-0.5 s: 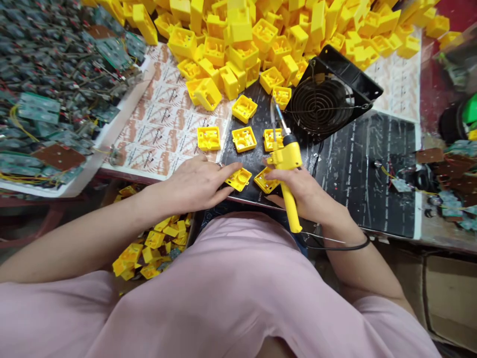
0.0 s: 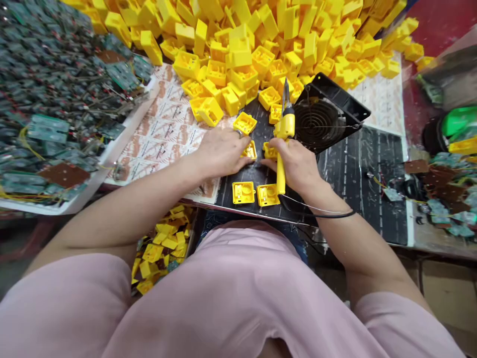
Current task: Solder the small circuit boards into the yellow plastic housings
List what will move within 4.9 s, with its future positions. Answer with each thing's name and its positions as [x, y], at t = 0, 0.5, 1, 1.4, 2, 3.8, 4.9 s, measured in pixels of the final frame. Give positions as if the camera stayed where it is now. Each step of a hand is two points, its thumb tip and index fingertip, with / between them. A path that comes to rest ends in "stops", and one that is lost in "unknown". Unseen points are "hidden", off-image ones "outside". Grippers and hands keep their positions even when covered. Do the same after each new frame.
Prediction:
yellow soldering gun: [284, 130] [283, 136] [287, 138] [292, 139] [304, 163] hidden [273, 195]
yellow plastic housing: [250, 150] [248, 161] stops
yellow plastic housing: [270, 150] [272, 159] [271, 164] [269, 167] [273, 165] stops
yellow plastic housing: [211, 151] [210, 152] [210, 153] [222, 193] [237, 181] stops
yellow plastic housing: [244, 123] [244, 123] [244, 123] [244, 123] [222, 149] [238, 160] [238, 160]
left hand: [245, 155]/[246, 141] [249, 168]/[249, 152] [214, 161]/[215, 143] [216, 171]/[217, 160] [224, 156]/[233, 139] [212, 154]/[208, 158] [222, 174]/[223, 177]
right hand: [267, 157]/[269, 146] [267, 167]/[266, 153] [267, 170]/[269, 155] [280, 163]/[272, 154] [272, 203]/[278, 175] unknown

